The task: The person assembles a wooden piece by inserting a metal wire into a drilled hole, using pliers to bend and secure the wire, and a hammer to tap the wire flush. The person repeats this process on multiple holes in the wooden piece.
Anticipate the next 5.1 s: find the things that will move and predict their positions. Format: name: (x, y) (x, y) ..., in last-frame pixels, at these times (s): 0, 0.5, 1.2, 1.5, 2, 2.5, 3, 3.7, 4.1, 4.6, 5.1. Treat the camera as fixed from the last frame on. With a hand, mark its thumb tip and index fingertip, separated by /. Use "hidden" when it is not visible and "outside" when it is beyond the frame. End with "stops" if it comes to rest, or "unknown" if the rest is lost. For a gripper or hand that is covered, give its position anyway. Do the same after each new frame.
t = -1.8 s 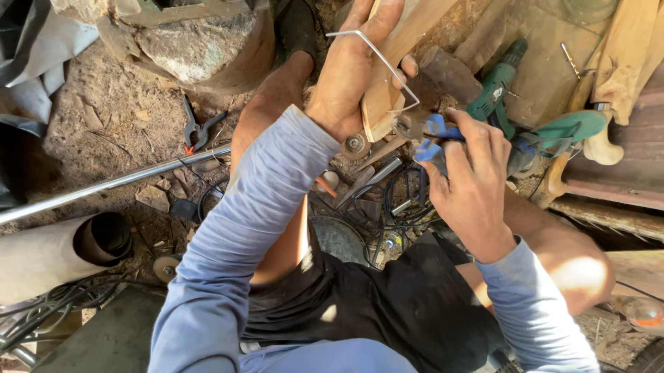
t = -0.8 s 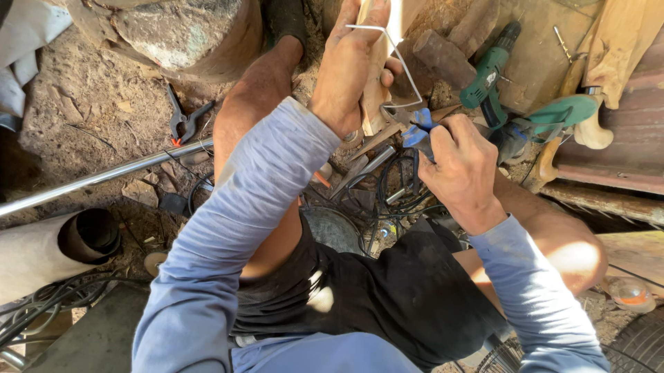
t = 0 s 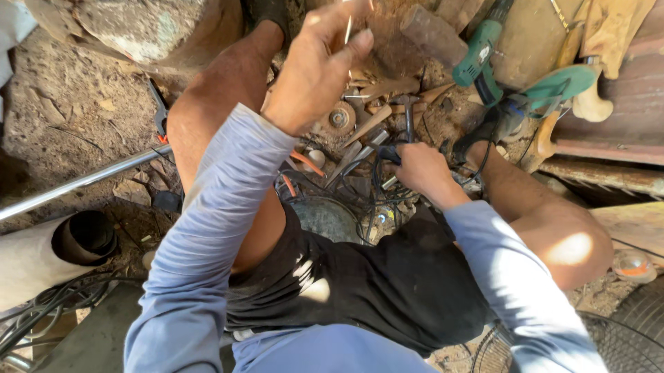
curved wooden sheath piece: (341, 52) (334, 15) outside outside outside (356, 39) outside outside outside outside outside
blue-handled cutting pliers: (386, 152) (380, 151) (380, 151) (380, 151) (380, 151) (380, 151) (380, 151) (410, 108) hidden hidden hidden
left hand: (369, 43)/(366, 16) (349, 17)/outside outside outside outside outside outside/(386, 16) outside outside outside outside/(385, 12)
right hand: (387, 169)/(402, 161) (364, 119)/(370, 112) (341, 105)/(347, 97) (339, 102)/(344, 93) (338, 117)/(343, 108) (404, 134)/(413, 130) (374, 162)/(401, 149) (410, 142)/(431, 119) (444, 104)/(462, 41) (452, 91)/(501, 72) (453, 81)/(474, 66)

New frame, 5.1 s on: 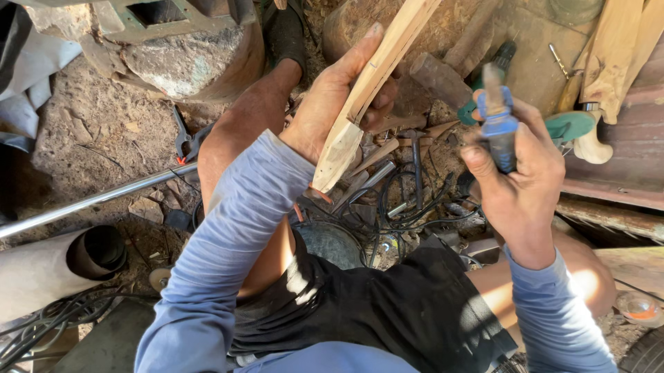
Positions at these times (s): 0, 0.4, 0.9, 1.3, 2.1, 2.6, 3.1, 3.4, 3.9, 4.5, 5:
curved wooden sheath piece: (396, 39) (403, 36) (406, 41) (385, 71) (363, 70) (398, 3) outside outside outside (454, 33) (440, 43)
blue-handled cutting pliers: (497, 116) (451, 117) (451, 125) (465, 117) hidden hidden hidden hidden (400, 196) stops
left hand: (373, 33)/(395, 71) (382, 46)/(389, 40) (383, 54)/(384, 40) (373, 59)/(360, 52) (351, 30)/(365, 25) outside/(382, 13) (332, 4)/(395, 18) (326, 5)/(385, 12) (338, 13)/outside (389, 59)/(424, 49) (393, 60)/(423, 56)
right hand: (457, 140)/(476, 126) (447, 152)/(470, 133) (460, 151)/(473, 149) (443, 140)/(452, 152) (350, 142)/(352, 133) (343, 138)/(344, 128) (336, 134)/(335, 122) (335, 137)/(335, 125) (371, 132)/(372, 118) (436, 110)/(448, 102) (427, 110)/(436, 104)

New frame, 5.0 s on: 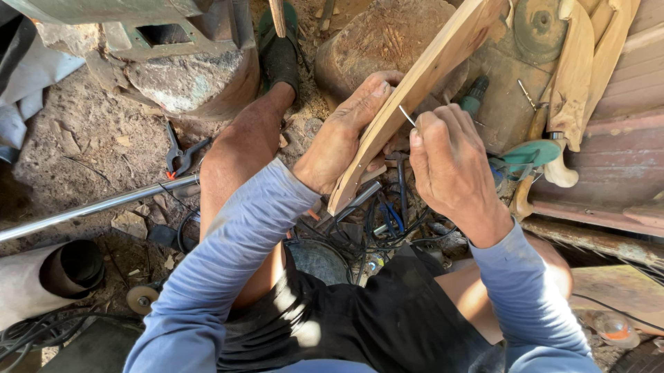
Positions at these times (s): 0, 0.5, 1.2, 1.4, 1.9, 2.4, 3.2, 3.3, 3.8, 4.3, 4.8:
curved wooden sheath piece: (423, 73) (417, 78) (430, 70) (429, 66) (425, 73) (418, 75) (432, 60) (437, 67) (445, 77) (433, 76) (424, 74)
bent metal wire: (409, 117) (411, 115) (428, 124) (432, 126) (443, 132) (455, 130) (414, 151) (414, 154) (414, 163) (419, 155) (447, 123)
left hand: (381, 86)/(408, 83) (380, 90)/(406, 92) (395, 119)/(411, 101) (391, 110)/(407, 89) (388, 113)/(404, 96) (385, 116)/(397, 110) (392, 128)/(405, 99) (391, 133)/(406, 107) (391, 139)/(407, 113) (391, 133)/(406, 106) (386, 128)/(398, 108)
right hand: (412, 132)/(421, 127) (420, 124)/(426, 116) (412, 138)/(411, 140) (430, 129)/(413, 140) (441, 144)/(435, 147) (442, 155)/(436, 150) (422, 159)/(410, 158) (421, 161)/(414, 154) (420, 165)/(408, 160) (419, 162)/(406, 157) (420, 155)/(414, 139)

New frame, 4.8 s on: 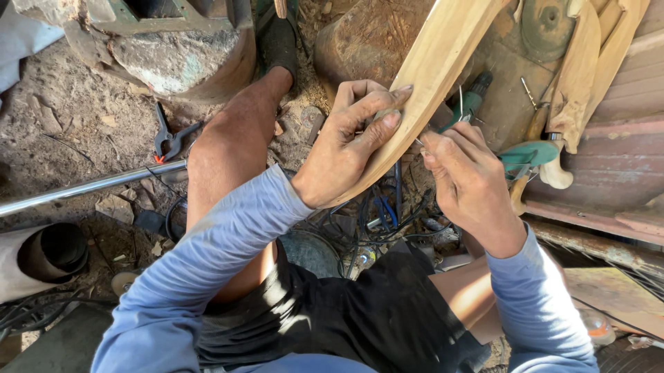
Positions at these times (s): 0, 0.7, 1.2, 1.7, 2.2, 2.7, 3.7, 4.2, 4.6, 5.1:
curved wooden sheath piece: (436, 67) (386, 105) (384, 42) (375, 21) (373, 22) (379, 26) (361, 103) (356, 82) (393, 52) (391, 65)
blue-handled cutting pliers: (384, 209) (384, 209) (384, 209) (444, 149) (412, 138) (405, 141) (375, 193) (376, 216) stops
bent metal wire: (456, 120) (422, 104) (450, 61) (438, 45) (444, 47) (449, 53) hidden hidden (415, 157) (414, 153)
left hand: (393, 123)/(405, 102) (390, 67)/(407, 61) (371, 12)/(389, 5) (394, 9)/outside (397, 27)/outside (397, 32)/outside (372, 63)/(383, 68) (348, 33)/(379, 47) (361, 6)/(420, 31) (357, 30)/(419, 50)
right hand: (426, 152)/(421, 136) (394, 189)/(402, 171) (377, 212)/(386, 193) (424, 164)/(440, 148) (386, 161)/(418, 148) (380, 155)/(410, 158) (364, 202)/(379, 209) (423, 166)/(426, 160) (409, 161)/(417, 161) (433, 159)/(432, 148)

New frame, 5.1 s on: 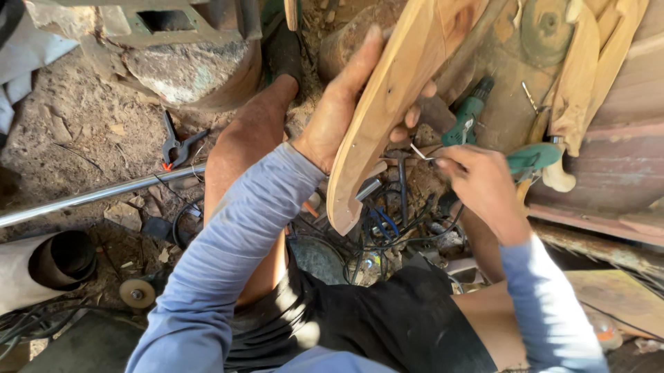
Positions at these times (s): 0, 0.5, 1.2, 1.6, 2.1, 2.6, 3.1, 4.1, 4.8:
curved wooden sheath piece: (403, 70) (433, 95) (440, 98) (439, 98) (437, 99) (428, 91) (435, 89) (429, 88) (443, 90)
bent metal wire: (423, 156) (432, 131) (433, 123) (437, 119) (433, 123) (429, 130) (429, 138) hidden (428, 155)
left hand: (370, 37)/(429, 56) (394, 73)/(447, 102) (405, 89)/(442, 80) (403, 87)/(445, 92) (400, 86)/(445, 109) (403, 94)/(430, 73) (408, 107)/(425, 87) (399, 118)/(418, 94) (408, 121)/(416, 92)
right hand: (443, 162)/(441, 152) (451, 141)/(450, 139) (442, 130)/(462, 127) (449, 123)/(460, 126) (440, 130)/(454, 128) (439, 137)/(445, 142) (435, 138)/(440, 145) (416, 150)/(419, 154) (431, 162)/(418, 152)

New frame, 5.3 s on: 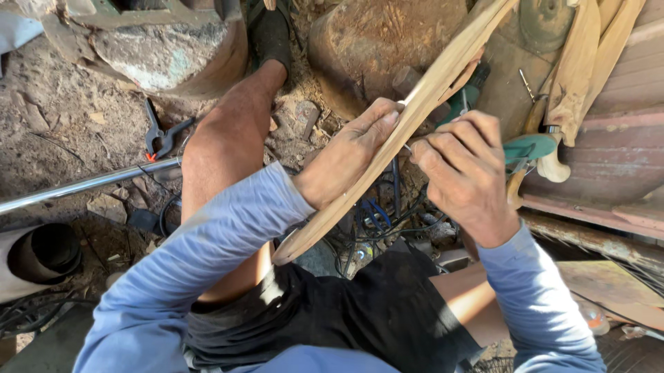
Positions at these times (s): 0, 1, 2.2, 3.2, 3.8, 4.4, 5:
curved wooden sheath piece: (427, 93) (437, 85) (429, 81) (404, 83) (392, 47) (374, 47) (368, 48)
blue-handled cutting pliers: (373, 213) (373, 213) (373, 213) (373, 213) (444, 177) (434, 147) (424, 148)
bent metal wire: (436, 130) (414, 155) hidden (454, 79) (471, 64) (443, 69) (443, 72)
left hand: (397, 113)/(415, 111) (399, 119)/(409, 94) (394, 120)/(402, 89) (410, 89)/(427, 60) (418, 78)/(429, 54) (405, 75)/(415, 54) (406, 82)/(413, 46)
right hand: (423, 149)/(425, 149) (423, 155)/(415, 148) (411, 152)/(410, 147) (367, 226)/(377, 196) (418, 184)/(442, 185) (411, 163)/(437, 150) (414, 164)/(431, 165)

